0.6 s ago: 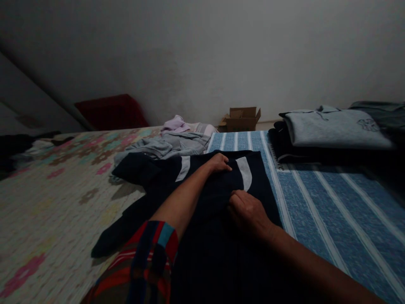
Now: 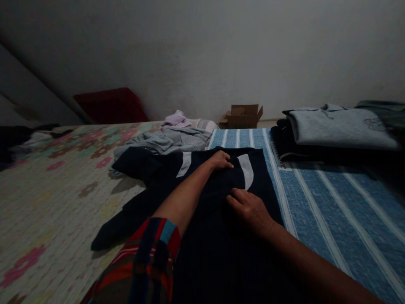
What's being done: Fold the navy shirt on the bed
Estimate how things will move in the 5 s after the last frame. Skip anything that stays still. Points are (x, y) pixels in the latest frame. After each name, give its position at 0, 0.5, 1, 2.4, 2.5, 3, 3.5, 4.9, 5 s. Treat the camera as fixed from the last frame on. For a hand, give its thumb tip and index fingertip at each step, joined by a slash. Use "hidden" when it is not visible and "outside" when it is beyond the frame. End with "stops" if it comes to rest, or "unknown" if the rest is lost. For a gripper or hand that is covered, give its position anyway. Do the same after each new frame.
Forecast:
navy shirt with grey shoulder stripes: (213, 210) (212, 209) (213, 209) (213, 209) (213, 208) (212, 208) (213, 211) (211, 220) (211, 221)
left hand: (236, 169)/(229, 166) (234, 168)/(230, 166) (234, 168)/(229, 166) (234, 167)/(228, 165) (234, 166)/(228, 165) (234, 164)/(229, 165) (226, 177)/(226, 174) (189, 215)/(201, 202) (189, 216)/(199, 203)
right hand: (232, 203)/(228, 202) (234, 199)/(233, 202) (237, 203)/(234, 205) (231, 210)/(230, 210) (230, 212)/(230, 215) (226, 216)/(228, 219) (228, 218)/(229, 221) (233, 217)/(229, 221) (233, 217)/(230, 221)

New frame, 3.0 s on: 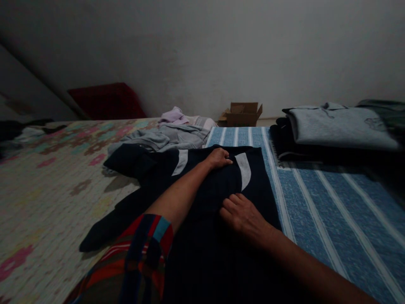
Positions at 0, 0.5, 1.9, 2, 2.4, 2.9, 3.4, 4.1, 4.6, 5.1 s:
navy shirt with grey shoulder stripes: (208, 208) (209, 212) (207, 220) (207, 221) (204, 227) (204, 227) (204, 229) (203, 228) stops
left hand: (232, 163)/(226, 164) (223, 176)/(223, 173) (184, 215)/(197, 201) (184, 216)/(195, 203) (191, 218)/(199, 211) (193, 221)/(200, 210) (141, 210)/(146, 204) (129, 198)/(130, 196) (136, 210)/(134, 210) (130, 202)/(134, 200)
right hand: (223, 216)/(224, 220) (224, 219)/(225, 222) (229, 218)/(226, 222) (229, 218)/(226, 222) (216, 211)/(223, 217) (202, 201)/(204, 192) (191, 211)/(200, 190) (188, 217)/(189, 197) (189, 220)/(174, 210) (196, 205)/(195, 198)

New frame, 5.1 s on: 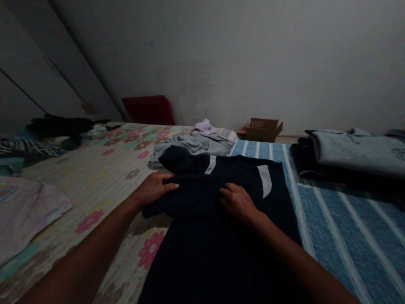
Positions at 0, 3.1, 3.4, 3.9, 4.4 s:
navy shirt with grey shoulder stripes: (227, 217) (227, 216) (228, 220) (228, 226) (230, 234)
left hand: (180, 185)/(179, 186) outside outside outside outside/(271, 265)
right hand: (222, 200)/(221, 195) (254, 178)/(255, 174) (256, 182)/(256, 173) (258, 191)/(259, 179) (264, 212)/(264, 193)

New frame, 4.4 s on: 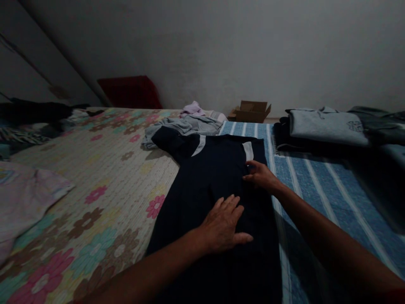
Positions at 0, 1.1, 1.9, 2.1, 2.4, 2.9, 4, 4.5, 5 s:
left hand: (253, 241)/(244, 209) (244, 215)/(245, 206) (242, 219)/(245, 204) (242, 219)/(243, 206) (250, 200)/(259, 200) (254, 196)/(257, 198) (251, 193)/(249, 186) (259, 205)/(254, 187) (252, 204)/(253, 188)
right hand: (243, 177)/(244, 164) (266, 255)/(254, 253) (259, 260)/(245, 253) (258, 262)/(244, 254) (258, 266)/(245, 256) (264, 271)/(247, 260) (263, 267)/(248, 260) (256, 260)/(249, 264) (238, 207)/(230, 197)

